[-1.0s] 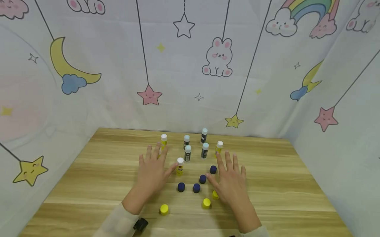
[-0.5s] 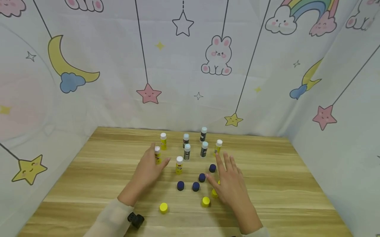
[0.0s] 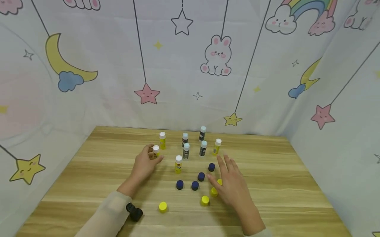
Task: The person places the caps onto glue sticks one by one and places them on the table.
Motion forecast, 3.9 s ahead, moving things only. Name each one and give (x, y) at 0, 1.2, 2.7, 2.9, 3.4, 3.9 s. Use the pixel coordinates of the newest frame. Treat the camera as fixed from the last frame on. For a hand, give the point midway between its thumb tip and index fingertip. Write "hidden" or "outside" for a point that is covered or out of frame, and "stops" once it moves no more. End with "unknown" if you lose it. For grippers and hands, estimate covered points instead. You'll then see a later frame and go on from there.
yellow glue stick: (156, 153) (157, 155) (165, 153) (165, 154) (167, 156) (168, 158)
yellow cap: (205, 200) (205, 200) (204, 200) (204, 197) (204, 190) (204, 185)
left hand: (155, 149) (158, 153) (165, 154) (165, 155) (166, 157) (167, 159)
right hand: (209, 164) (211, 172) (200, 200) (199, 197) (199, 190) (199, 184)

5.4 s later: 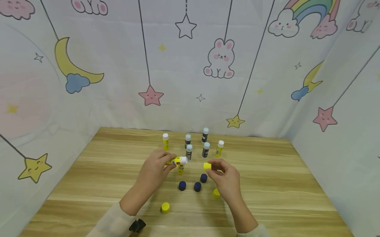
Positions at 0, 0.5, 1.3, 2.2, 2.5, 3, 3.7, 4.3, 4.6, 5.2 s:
yellow glue stick: (177, 161) (178, 162) (181, 164) (184, 164) (185, 164) (186, 165) (187, 167) stops
yellow cap: (207, 166) (205, 165) (202, 165) (198, 164) (198, 164) (198, 165) (198, 166) stops
left hand: (174, 162) (175, 162) (178, 164) (181, 164) (182, 164) (184, 165) (185, 166) stops
right hand: (204, 165) (201, 164) (198, 164) (196, 163) (196, 163) (195, 164) (195, 165) (195, 166) stops

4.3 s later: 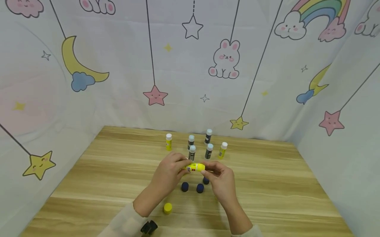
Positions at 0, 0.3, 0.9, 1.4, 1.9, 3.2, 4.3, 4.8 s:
yellow glue stick: (191, 167) (191, 168) (191, 169) (193, 171) (194, 171) (215, 167) (255, 164) (270, 162)
yellow cap: (201, 167) (201, 168) (201, 169) (202, 169) (203, 170) (228, 166) (266, 160) (280, 157)
left hand: (188, 166) (188, 167) (189, 168) (189, 169) (190, 170) (182, 165) (178, 162) (179, 163)
right hand: (198, 167) (198, 168) (198, 168) (198, 169) (199, 168) (223, 164) (260, 158) (272, 154)

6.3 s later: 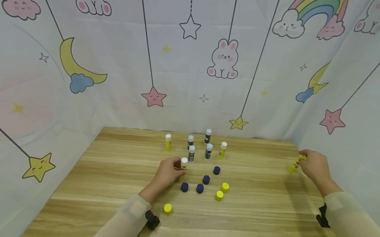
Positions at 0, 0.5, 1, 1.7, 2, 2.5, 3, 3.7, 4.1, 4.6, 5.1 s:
left hand: (183, 167) (184, 167) (182, 167) (180, 167) (179, 167) (176, 166) (176, 165) (176, 165) stops
right hand: (295, 155) (295, 155) (296, 154) (280, 154) (273, 156) (263, 156) (254, 159) (240, 165) (227, 171) (216, 181) (212, 191)

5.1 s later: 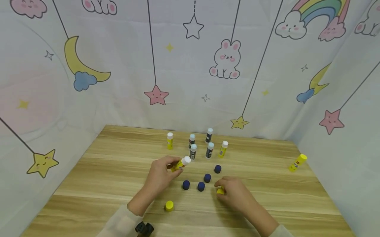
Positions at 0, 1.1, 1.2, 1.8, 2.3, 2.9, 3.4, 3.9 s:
yellow cap: (220, 191) (215, 186) (215, 186) (212, 180) (211, 175) (207, 171) (204, 168) (202, 168)
right hand: (213, 189) (210, 185) (210, 184) (209, 177) (207, 174) (204, 170) (201, 167) (199, 167)

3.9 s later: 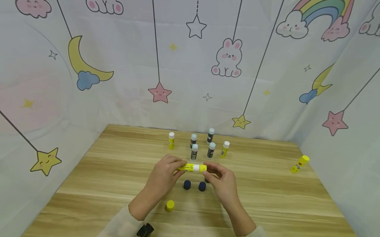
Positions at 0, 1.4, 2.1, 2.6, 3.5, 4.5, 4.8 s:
yellow glue stick: (189, 167) (191, 168) (193, 170) (193, 170) (193, 171) (221, 168) (231, 167)
yellow cap: (203, 168) (201, 169) (203, 170) (203, 170) (205, 170) (234, 168) (244, 167)
left hand: (183, 167) (186, 167) (188, 169) (188, 170) (189, 170) (176, 159) (172, 156)
right hand: (200, 167) (198, 167) (200, 169) (199, 169) (200, 168) (229, 166) (239, 165)

